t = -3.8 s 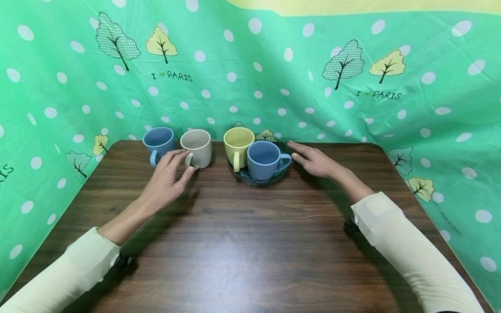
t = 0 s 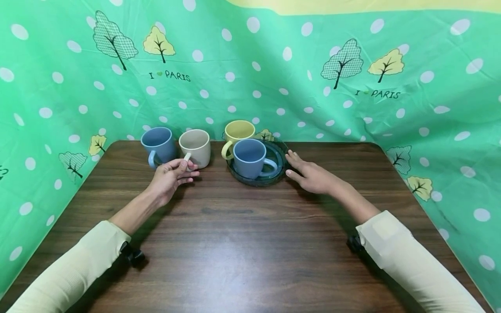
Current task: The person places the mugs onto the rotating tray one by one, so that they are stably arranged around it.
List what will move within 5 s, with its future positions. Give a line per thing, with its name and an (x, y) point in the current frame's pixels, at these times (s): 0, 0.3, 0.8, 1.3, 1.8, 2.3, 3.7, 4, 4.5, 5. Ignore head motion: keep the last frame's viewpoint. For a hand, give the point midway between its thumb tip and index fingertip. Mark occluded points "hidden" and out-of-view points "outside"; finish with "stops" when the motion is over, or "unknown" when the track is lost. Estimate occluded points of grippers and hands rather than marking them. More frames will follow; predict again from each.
beige mug: (195, 149) (194, 148) (195, 148) (195, 147) (196, 147) (198, 149) (200, 153) (202, 154) stops
left hand: (196, 163) (197, 163) (197, 163) (199, 162) (200, 164) (200, 166) (202, 171) (203, 173) (204, 174) (206, 176)

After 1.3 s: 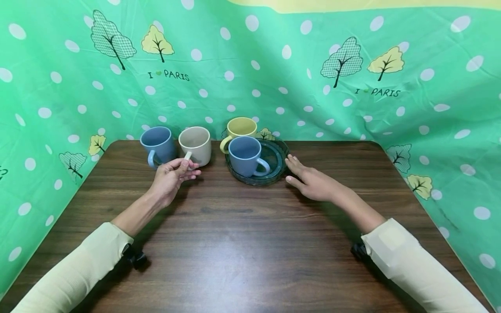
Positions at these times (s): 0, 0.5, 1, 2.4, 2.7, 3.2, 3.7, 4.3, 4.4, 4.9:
beige mug: (195, 146) (195, 147) (197, 149) (200, 153) (202, 154) (204, 154) (205, 156) stops
left hand: (198, 162) (200, 163) (200, 166) (202, 171) (202, 172) (204, 174) (206, 176) stops

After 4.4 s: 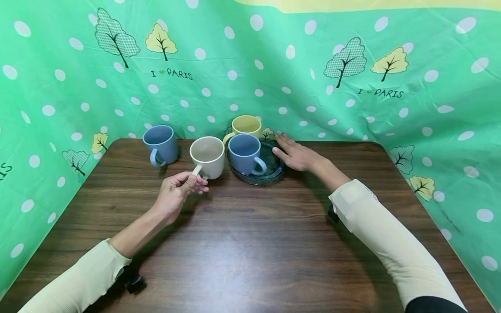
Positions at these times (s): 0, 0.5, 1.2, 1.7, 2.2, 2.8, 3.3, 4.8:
beige mug: (207, 157) (207, 157) (207, 159) (209, 158) (208, 157) (210, 158) (210, 159) (220, 157)
blue mug: (244, 154) hidden hidden (240, 149) (239, 147) (239, 145) hidden (241, 138)
yellow mug: (247, 127) hidden hidden (255, 128) (257, 129) (259, 129) hidden (266, 131)
left hand: (207, 178) (207, 178) (207, 179) (209, 178) (209, 178) (211, 180) (213, 180) (223, 178)

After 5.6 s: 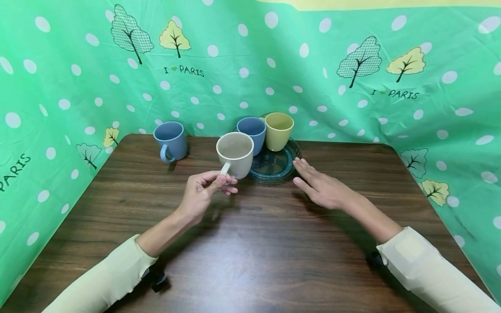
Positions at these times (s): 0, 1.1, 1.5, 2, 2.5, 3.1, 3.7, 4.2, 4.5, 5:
beige mug: (236, 156) (250, 154) (254, 154) (256, 154) (258, 153) (262, 152) (262, 152) (258, 152) stops
left hand: (237, 177) (254, 174) (259, 174) (261, 174) (265, 174) (270, 173) (272, 173) (272, 173) (273, 171) (275, 167)

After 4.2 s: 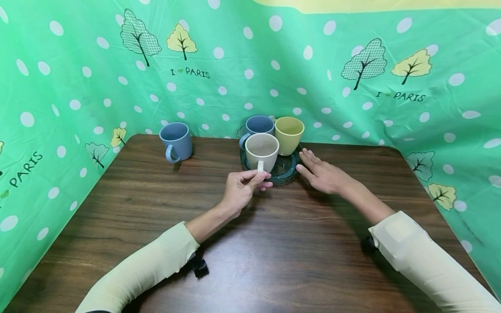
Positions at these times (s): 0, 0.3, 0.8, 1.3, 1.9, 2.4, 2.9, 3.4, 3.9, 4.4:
left hand: (276, 174) (277, 172) (278, 168) (280, 167) (280, 167) (278, 167) (278, 168) (270, 170) (247, 168) (215, 157)

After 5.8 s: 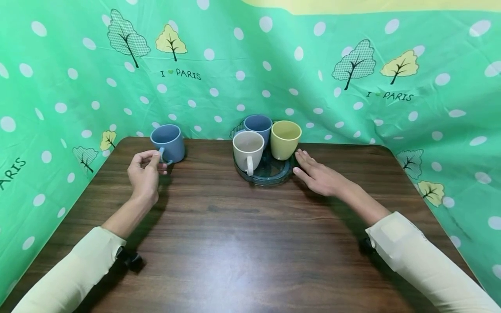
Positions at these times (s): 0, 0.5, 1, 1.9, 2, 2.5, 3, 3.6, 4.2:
blue mug: (168, 143) (168, 143) (168, 143) (168, 144) (167, 144) (170, 144) (178, 145) (189, 147) (198, 148)
left hand: (164, 152) (164, 154) (169, 155) (171, 156) (171, 157) (173, 157) (181, 160) (190, 164) (197, 166)

